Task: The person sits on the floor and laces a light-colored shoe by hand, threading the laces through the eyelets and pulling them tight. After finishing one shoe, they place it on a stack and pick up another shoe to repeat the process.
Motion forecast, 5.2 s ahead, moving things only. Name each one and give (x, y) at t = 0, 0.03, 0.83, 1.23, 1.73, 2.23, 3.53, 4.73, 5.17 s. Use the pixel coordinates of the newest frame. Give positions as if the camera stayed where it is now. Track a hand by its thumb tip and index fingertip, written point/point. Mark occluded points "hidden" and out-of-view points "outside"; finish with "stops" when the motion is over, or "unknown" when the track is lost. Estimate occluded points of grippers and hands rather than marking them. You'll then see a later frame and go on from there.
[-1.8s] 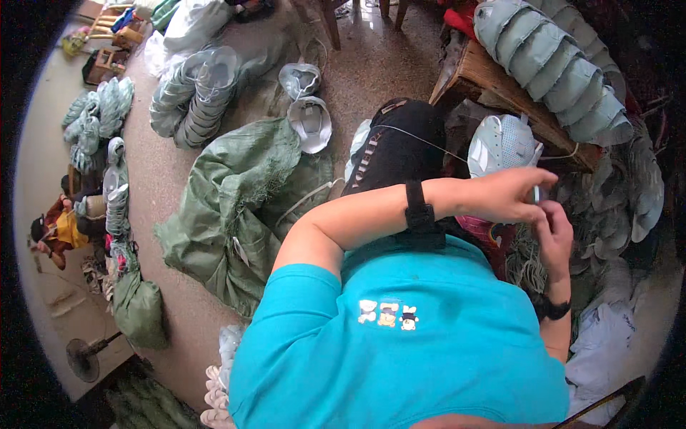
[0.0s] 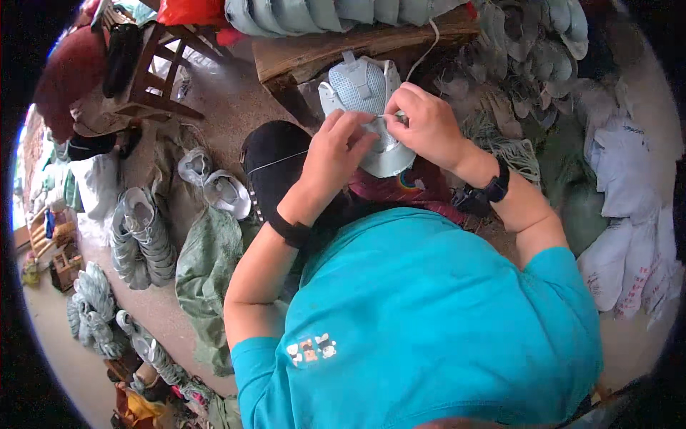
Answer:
pale blue shoelace: (388, 116) (388, 116) (378, 118) (371, 120) (341, 135) (370, 118) (373, 116) stops
left hand: (372, 139)/(371, 120) (372, 140)/(371, 120) (370, 137)/(362, 121) (357, 125)/(353, 119) (164, 235)/(166, 231) (298, 123)/(302, 111) (345, 128)/(346, 106) (356, 91)/(355, 97) (360, 89)/(360, 90)
right hand: (391, 117)/(398, 111) (392, 117)/(398, 110) (382, 117)/(386, 111) (381, 116)/(379, 114) (436, 118)/(433, 115) (504, 112)/(496, 109) (395, 110)/(402, 114) (403, 114)/(393, 95) (384, 101)/(396, 98)

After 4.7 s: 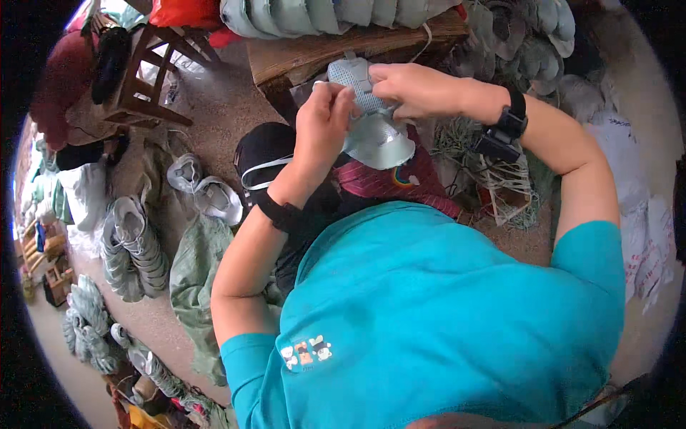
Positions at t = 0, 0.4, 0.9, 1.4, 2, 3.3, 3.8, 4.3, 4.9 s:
pale blue shoelace: (368, 115) (369, 114) (356, 94) (368, 80) (364, 116) (357, 109) (359, 113) stops
left hand: (352, 93)/(350, 99) (356, 91)/(355, 92) (357, 88)/(346, 77) (348, 79)/(378, 80) (325, 56)/(341, 91) (149, 114)/(151, 111) (156, 174)/(158, 163) (332, 122)/(335, 130) (342, 118)/(337, 128)
right hand: (398, 115)/(388, 97) (379, 102)/(391, 99) (359, 85)/(359, 83) outside (387, 99)/(389, 93) outside (528, 65)/(523, 58) (390, 97)/(391, 96) (395, 99)/(386, 90)

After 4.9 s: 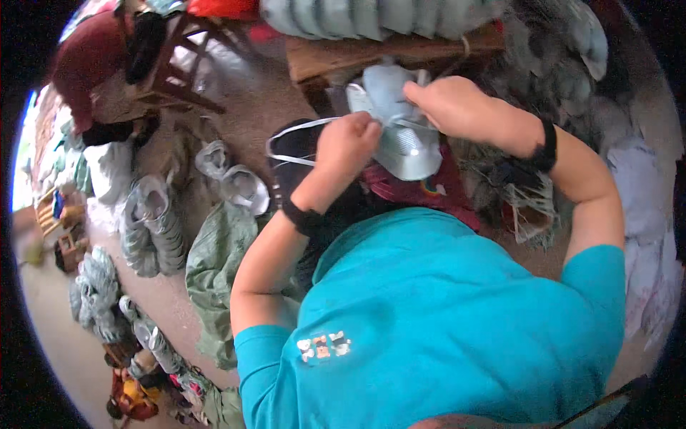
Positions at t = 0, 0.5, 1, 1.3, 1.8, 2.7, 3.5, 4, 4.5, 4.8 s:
pale blue shoelace: (397, 120) (399, 121) (401, 118) (400, 115) (418, 119) (390, 122) (395, 112) (398, 115) stops
left hand: (377, 123)/(371, 133) (378, 114)/(381, 100) (389, 112)/(379, 109) (383, 105)/(373, 106) (418, 82)/(422, 91) (243, 36)/(266, 21) (302, 109)/(305, 97) (378, 125)/(375, 116) (380, 119)/(381, 112) (375, 128)/(373, 119)
right hand: (430, 110)/(422, 100) (441, 108)/(421, 97) (437, 115)/(428, 98) (428, 113)/(427, 100) (391, 47)/(387, 56) (380, 73)/(370, 94) (450, 88)/(440, 91) (430, 89)/(424, 99) (424, 97)/(422, 107) (423, 107)/(422, 120)

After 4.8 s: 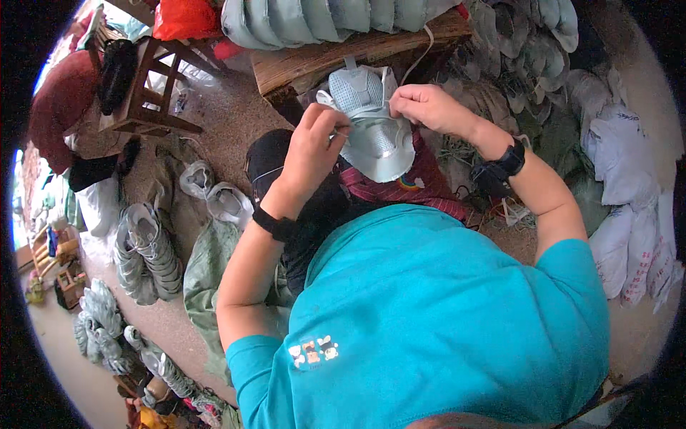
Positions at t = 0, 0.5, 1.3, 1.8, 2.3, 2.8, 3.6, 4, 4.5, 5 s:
pale blue mesh shoe upper: (371, 122) (372, 124) (359, 126) (356, 128) (362, 121) (368, 117) (358, 117) (344, 117) (359, 125) (356, 130)
left hand: (345, 130)/(343, 122) (343, 124)/(338, 120) (327, 120)/(335, 123) (335, 122)/(341, 129) (339, 126)/(344, 133) (337, 116)/(328, 117) (334, 109)/(331, 112) (310, 81)/(323, 90) (347, 110)/(341, 103) (351, 104)/(344, 97)
right hand: (392, 103)/(393, 116) (393, 99)/(400, 113) (384, 115)/(385, 105) (385, 109)/(386, 103) (414, 86)/(404, 77) (407, 102)/(393, 86) (396, 100)/(395, 91) (368, 79)/(368, 86) (378, 92)/(379, 88) (371, 93)/(367, 81)

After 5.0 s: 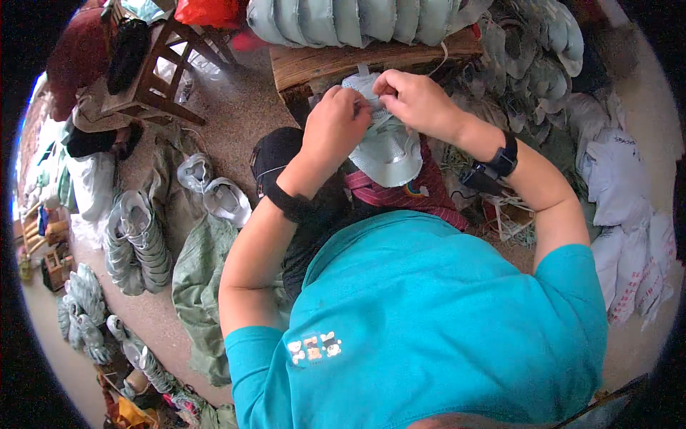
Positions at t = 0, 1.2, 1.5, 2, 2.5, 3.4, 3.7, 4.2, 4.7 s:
left hand: (364, 109)/(358, 102) (366, 107)/(366, 101) (368, 107)/(368, 92) (366, 107)/(365, 92) (369, 114)/(362, 107) (339, 125)/(337, 116) (364, 120)/(359, 112) (341, 126)/(334, 124) (356, 131)/(354, 126)
right hand: (385, 100)/(382, 89) (363, 114)/(364, 111) (393, 103)/(395, 99) (392, 92)/(395, 86) (404, 94)/(404, 86) (420, 98)/(416, 89) (392, 100)/(395, 92) (393, 92)/(393, 86) (390, 103)/(390, 96)

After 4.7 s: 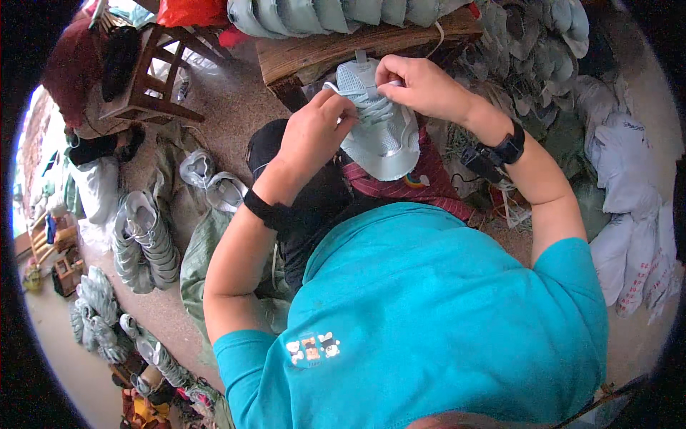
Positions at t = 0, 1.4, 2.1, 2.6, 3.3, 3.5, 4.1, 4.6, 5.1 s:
left hand: (350, 120)/(348, 115) (248, 137)/(253, 121) (259, 115)/(254, 101) (328, 85)/(329, 79) (315, 87)/(313, 90) (330, 112)/(327, 116) (341, 104)/(327, 106) (330, 109)/(332, 89) (343, 92)/(331, 100)
right hand: (384, 89)/(384, 81) (442, 81)/(441, 77) (443, 73)/(434, 64) (399, 86)/(401, 83) (406, 98)/(389, 76) (403, 93)/(394, 79) (403, 84)/(399, 77) (385, 93)/(391, 83) (382, 86)/(384, 81)

